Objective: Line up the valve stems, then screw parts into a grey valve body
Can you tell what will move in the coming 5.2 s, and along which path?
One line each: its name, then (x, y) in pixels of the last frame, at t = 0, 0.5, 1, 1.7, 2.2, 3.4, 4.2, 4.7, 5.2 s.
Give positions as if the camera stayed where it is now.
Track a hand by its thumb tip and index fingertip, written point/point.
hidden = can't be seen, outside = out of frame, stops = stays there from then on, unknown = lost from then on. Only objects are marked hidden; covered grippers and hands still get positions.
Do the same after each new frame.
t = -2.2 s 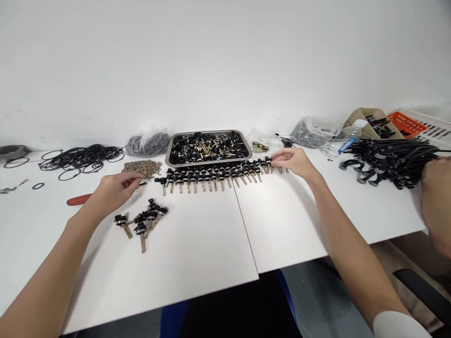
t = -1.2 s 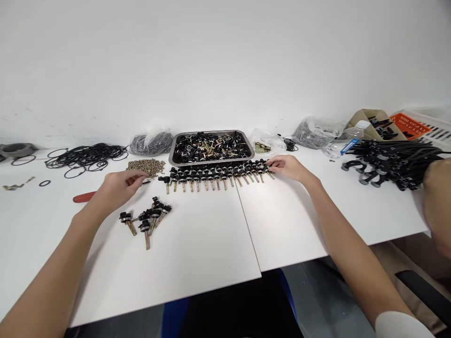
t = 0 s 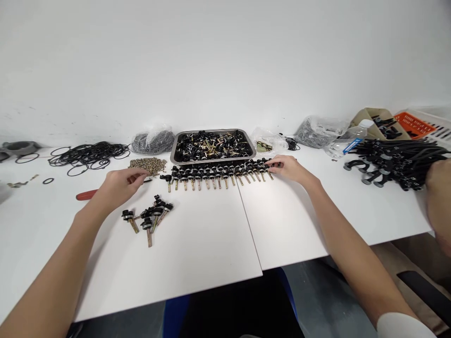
black and brass valve stem: (166, 209) (166, 209) (179, 209) (282, 163) (274, 167) (276, 165) (273, 168) stops
right hand: (266, 168)/(263, 166) (207, 189)/(202, 183) (172, 211)/(171, 212) (285, 162)/(280, 156) (277, 168)/(271, 163) (279, 162)/(273, 156) (271, 159)/(267, 158) (272, 149)/(267, 148) (154, 215)/(152, 212)

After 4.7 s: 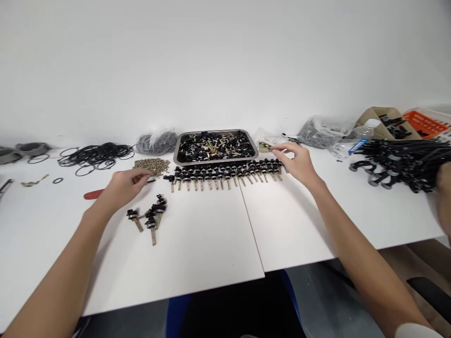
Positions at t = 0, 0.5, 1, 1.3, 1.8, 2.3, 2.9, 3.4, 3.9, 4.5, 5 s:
black and brass valve stem: (159, 212) (159, 212) (181, 212) (258, 169) (284, 164) (281, 167) stops
right hand: (275, 150)/(270, 149) (159, 214)/(157, 212) (177, 212)/(177, 213) (255, 172)/(252, 162) (282, 162)/(281, 158) (280, 164)/(279, 161) (280, 169)/(279, 164) (282, 168)/(279, 164) (291, 158)/(289, 154) (287, 162)/(283, 160) (292, 161)/(287, 156)

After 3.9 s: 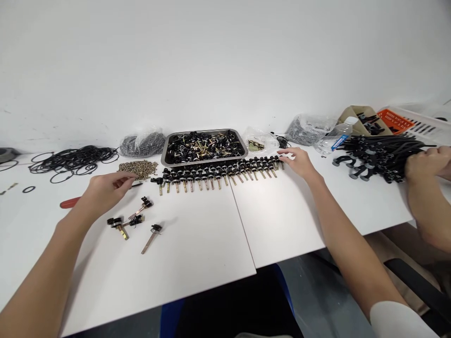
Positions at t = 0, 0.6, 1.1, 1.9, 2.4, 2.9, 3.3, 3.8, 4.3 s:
black and brass valve stem: (153, 237) (153, 237) (153, 237) (153, 237) (153, 237) (153, 237) (153, 237) (153, 237) (164, 231)
right hand: (279, 156)/(277, 153) (276, 160)/(272, 158) (280, 159)/(275, 154) (283, 159)/(279, 150) (286, 160)/(281, 153) (281, 159)/(277, 157) (280, 159)/(277, 158) (239, 167)/(232, 162) (160, 231)/(156, 233)

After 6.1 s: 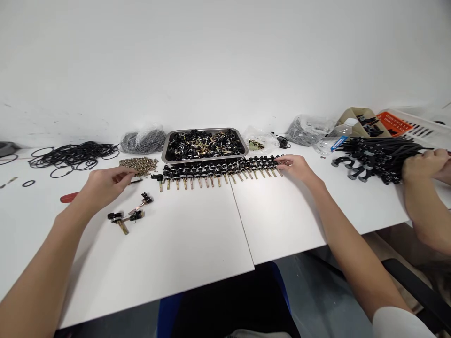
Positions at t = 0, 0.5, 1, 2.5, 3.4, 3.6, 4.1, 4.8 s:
black and brass valve stem: (145, 200) (145, 200) (156, 188) (283, 164) stops
black and brass valve stem: (135, 216) (135, 216) (135, 216) (135, 216) (147, 212) (182, 198) (207, 200) (268, 151)
black and brass valve stem: (118, 221) (118, 221) (118, 221) (118, 221) (118, 221) (166, 206) (194, 209) (207, 202)
right hand: (276, 166)/(273, 161) (179, 185)/(177, 183) (157, 188)/(153, 183) (286, 166)/(281, 160) (149, 211)/(148, 218) (178, 200)/(177, 202) (199, 203)/(194, 194) (268, 150)/(265, 144)

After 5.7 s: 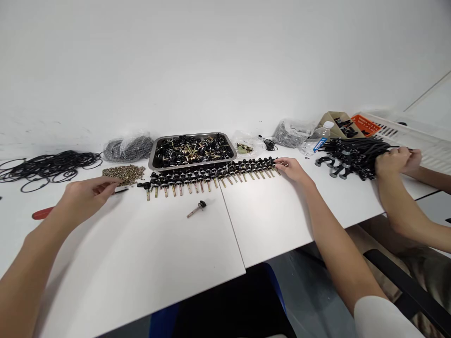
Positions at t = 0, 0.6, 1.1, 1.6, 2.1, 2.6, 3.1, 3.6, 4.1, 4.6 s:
black and brass valve stem: (198, 207) (198, 207) (198, 207) (196, 210) (195, 210) (194, 209) (192, 210) (186, 212) (201, 234) (201, 234)
left hand: (115, 187)/(118, 184) (115, 188)/(118, 184) (110, 184)/(116, 182) (139, 188)/(140, 182) (145, 189)/(148, 185) (138, 184)/(141, 178) (182, 206)/(187, 199) (194, 209)/(190, 204) (188, 203)/(187, 209) (189, 206)/(189, 214)
right hand: (275, 164)/(273, 163) (276, 163)/(274, 160) (223, 180)/(220, 177) (194, 208)/(192, 207) (193, 209)/(190, 208) (191, 208)/(191, 206) (200, 192)/(195, 190) (215, 183)/(212, 190) (239, 168)/(232, 180) (232, 169)/(228, 183)

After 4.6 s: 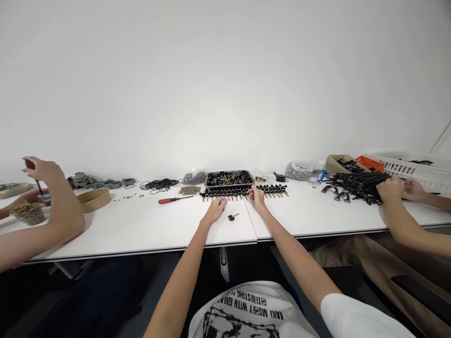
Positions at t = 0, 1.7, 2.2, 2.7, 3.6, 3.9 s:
right hand: (251, 184)/(249, 192) outside/(110, 336) unknown

